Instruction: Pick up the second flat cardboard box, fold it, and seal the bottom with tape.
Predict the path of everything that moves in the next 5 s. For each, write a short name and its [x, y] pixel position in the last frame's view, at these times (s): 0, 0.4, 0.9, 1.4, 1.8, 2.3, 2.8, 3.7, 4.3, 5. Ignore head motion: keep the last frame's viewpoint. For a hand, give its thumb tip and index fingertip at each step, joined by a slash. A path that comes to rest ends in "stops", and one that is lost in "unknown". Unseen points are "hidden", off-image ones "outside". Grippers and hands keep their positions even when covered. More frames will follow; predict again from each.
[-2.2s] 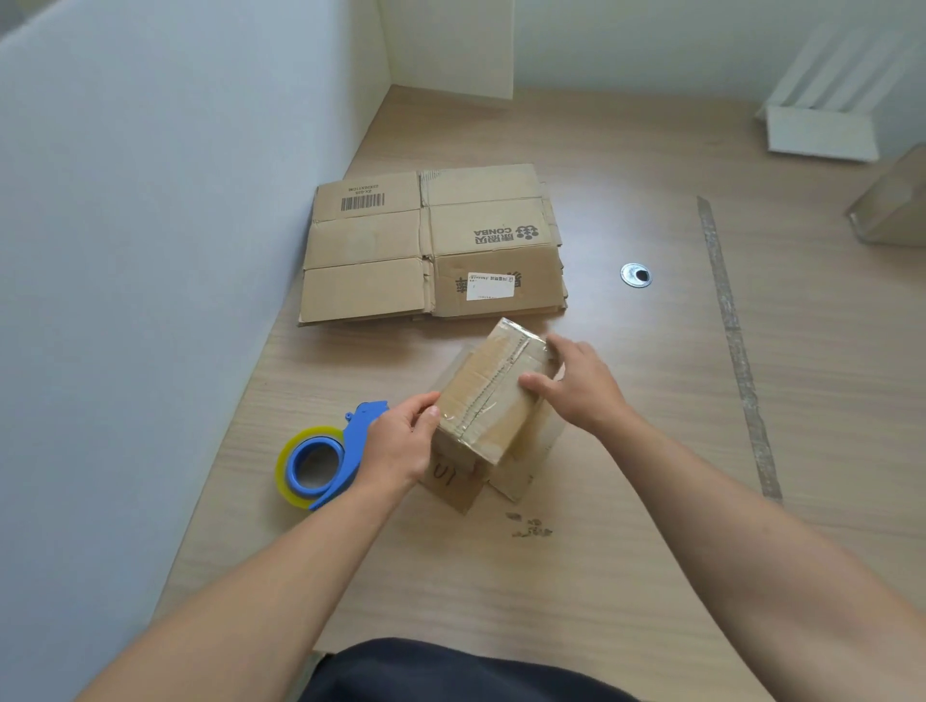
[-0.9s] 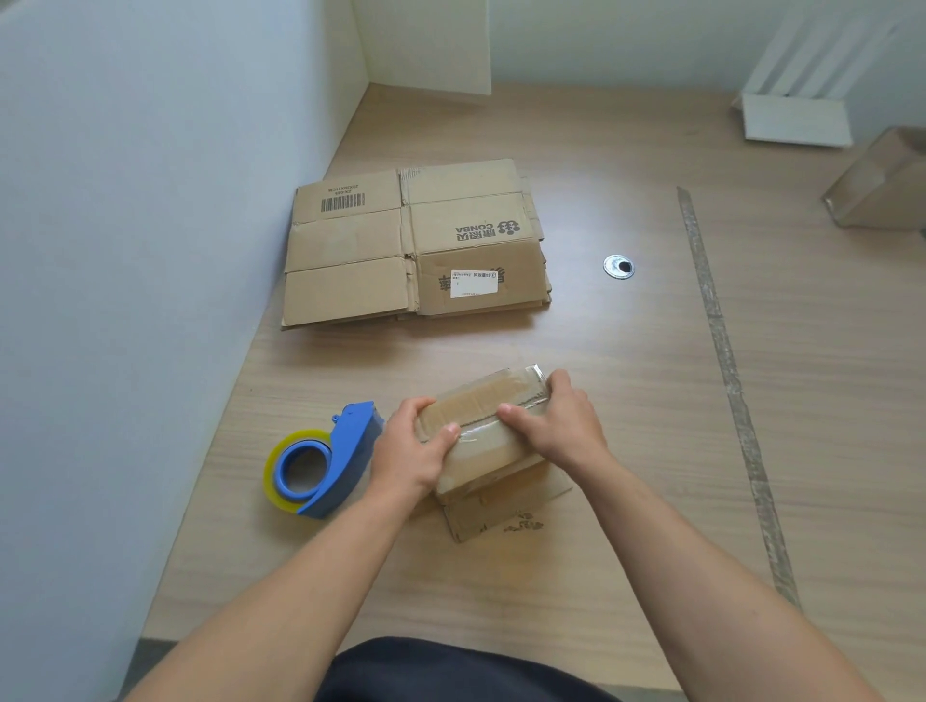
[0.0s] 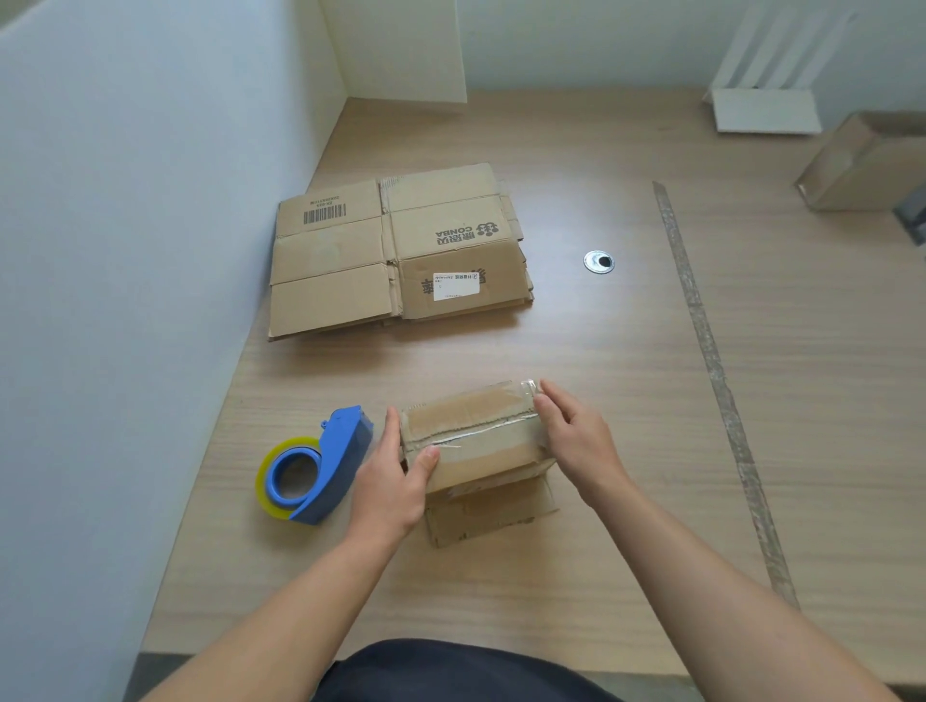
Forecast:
small brown cardboard box: [479, 449] [481, 451] [508, 438] [487, 412] [482, 416] [486, 435] [482, 435] [475, 432] [482, 437] [581, 485]
left hand: [433, 443]/[388, 403] [431, 444]/[399, 416] [439, 451]/[419, 413] [425, 437]/[412, 393] [442, 457]/[424, 425] [436, 462]/[413, 404] [414, 458]/[398, 409] [420, 475]/[403, 428] [416, 448]/[418, 434] [452, 472]/[446, 427]
right hand: [536, 399]/[539, 381] [546, 431]/[546, 417] [603, 383]/[571, 400] [573, 393]/[553, 392] [580, 387]/[559, 390] [553, 425]/[543, 389] [544, 409]/[544, 383] [569, 458]/[564, 425] [526, 477]/[562, 409] [635, 497]/[681, 458]

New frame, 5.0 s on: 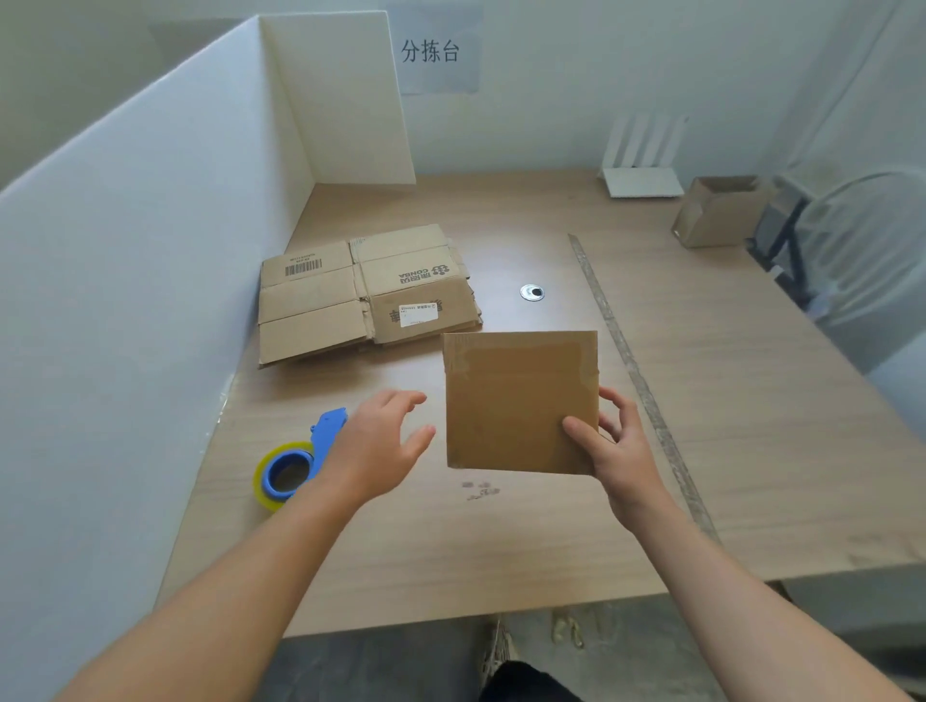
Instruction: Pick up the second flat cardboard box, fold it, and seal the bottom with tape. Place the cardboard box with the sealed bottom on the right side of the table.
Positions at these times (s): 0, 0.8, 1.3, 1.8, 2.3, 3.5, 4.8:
small brown cardboard box: [521, 401] [736, 270] [676, 216] [640, 210] stops
left hand: [429, 422]/[422, 393] [679, 273]/[672, 259] [654, 219]/[643, 212] [628, 218]/[622, 209] [620, 225]/[604, 228] [615, 230]/[601, 224] [375, 332]/[355, 325]
right hand: [564, 420]/[592, 389] [789, 278]/[813, 252] [712, 220]/[732, 196] [670, 217]/[686, 197] [656, 223]/[678, 207] [664, 233]/[661, 241] [473, 296]/[480, 294]

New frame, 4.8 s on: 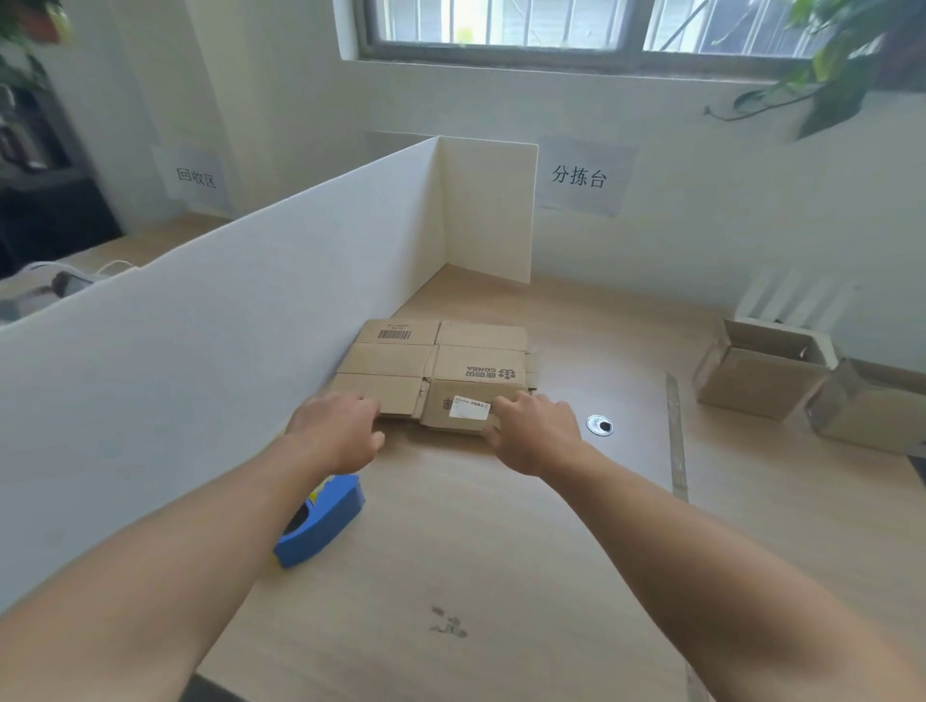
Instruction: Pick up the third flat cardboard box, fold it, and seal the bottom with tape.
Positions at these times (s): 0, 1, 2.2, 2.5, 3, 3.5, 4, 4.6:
large CONBA cardboard box: [433, 371] [445, 392] [516, 455] [526, 479] [508, 475] [506, 467] [502, 506] [506, 481]
left hand: [382, 423]/[374, 409] [364, 365]/[352, 355] [386, 420]/[389, 403] [383, 438]/[387, 427] [376, 459]/[380, 434] [371, 442]/[375, 408] [384, 432]/[361, 376] [389, 384]/[378, 393]
right hand: [488, 419]/[502, 418] [497, 362]/[522, 360] [670, 492]/[645, 473] [714, 498]/[676, 500] [665, 484]/[695, 454] [674, 472]/[677, 467] [666, 471]/[664, 465] [680, 497]/[693, 469]

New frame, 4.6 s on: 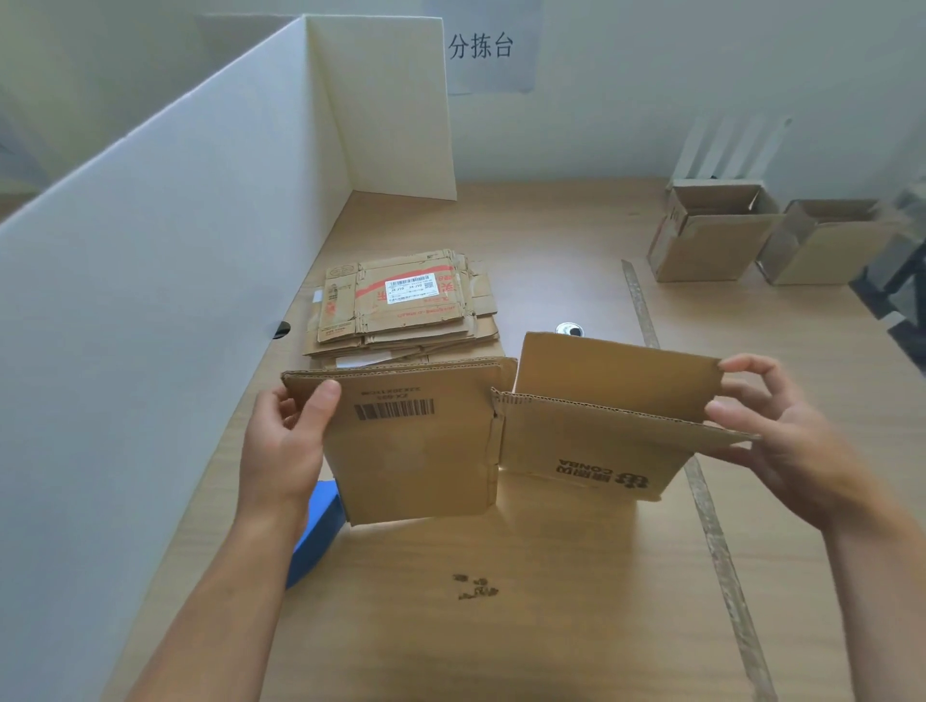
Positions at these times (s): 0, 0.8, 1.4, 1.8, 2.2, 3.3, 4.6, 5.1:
large CONBA cardboard box: [501, 431] [506, 435] [516, 438] [495, 450] [512, 443] [503, 435] [485, 417] [449, 373]
left hand: [334, 373]/[322, 385] [349, 415]/[355, 400] [329, 428]/[341, 428] [378, 444]/[380, 433] [407, 448]/[419, 453] [479, 420]/[503, 372] [462, 404]/[468, 408] [403, 325]/[411, 318]
right hand: [712, 409]/[719, 373] [703, 401]/[683, 377] [724, 383]/[701, 358] [679, 422]/[658, 404] [735, 404]/[698, 389] [642, 432]/[620, 418] [571, 336]/[559, 317] [626, 403]/[611, 386]

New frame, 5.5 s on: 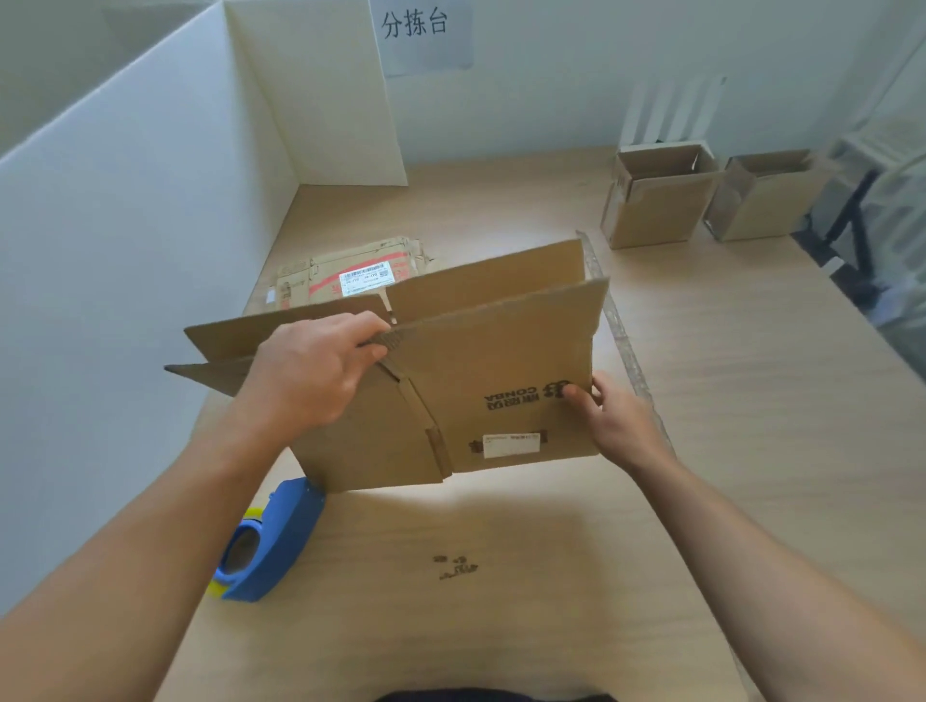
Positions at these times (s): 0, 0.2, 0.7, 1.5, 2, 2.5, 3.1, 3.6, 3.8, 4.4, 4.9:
large CONBA cardboard box: [420, 376] [435, 408] [444, 447] [444, 466] [437, 451] [443, 412] [535, 470] [538, 488] [529, 483] [512, 441] [496, 500]
left hand: [380, 337]/[386, 340] [407, 390]/[410, 386] [412, 434]/[412, 440] [375, 476]/[386, 485] [368, 457]/[382, 472] [391, 402]/[400, 407] [435, 484]/[422, 457] [459, 532]/[446, 531] [440, 512]/[439, 505] [450, 492]/[449, 459] [439, 502]/[452, 463]
right hand: [568, 383]/[572, 392] [578, 402]/[581, 412] [632, 371]/[607, 347] [506, 383]/[520, 384] [502, 350]/[512, 351] [521, 325]/[530, 321] [640, 464]/[605, 441] [601, 447]/[604, 474] [610, 484]/[605, 485] [595, 447]/[605, 430] [488, 445]/[456, 426]

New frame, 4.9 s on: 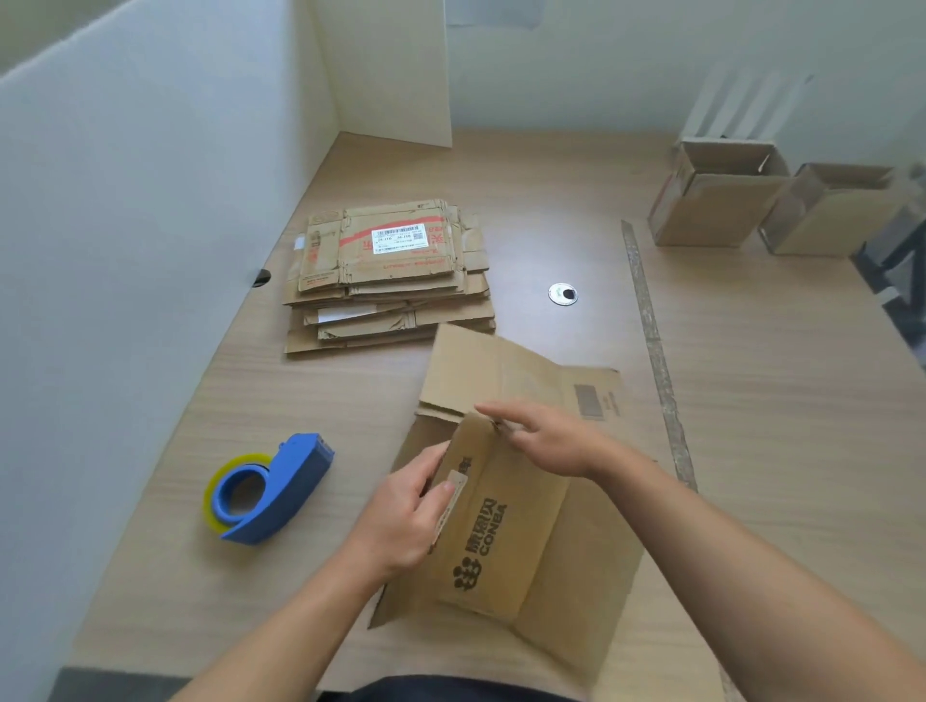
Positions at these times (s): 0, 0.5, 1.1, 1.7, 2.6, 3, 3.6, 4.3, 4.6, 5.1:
large CONBA cardboard box: [509, 485] [491, 473] [526, 490] [530, 413] [474, 417] [467, 427] [439, 429] [432, 386] [432, 412] [468, 409]
left hand: [452, 478]/[471, 441] [405, 461]/[422, 426] [453, 501]/[468, 486] [430, 439]/[434, 426] [286, 352]/[297, 354] [317, 310]/[316, 303] [406, 436]/[406, 377] [381, 362]/[322, 296] [384, 381]/[371, 360] [414, 375]/[364, 333]
right hand: [507, 428]/[476, 403] [558, 456]/[569, 430] [515, 486]/[505, 486] [642, 363]/[626, 363] [676, 385]/[651, 344] [566, 389]/[538, 357] [531, 337]/[554, 303] [498, 339]/[549, 301] [507, 343]/[536, 332] [522, 396]/[535, 354]

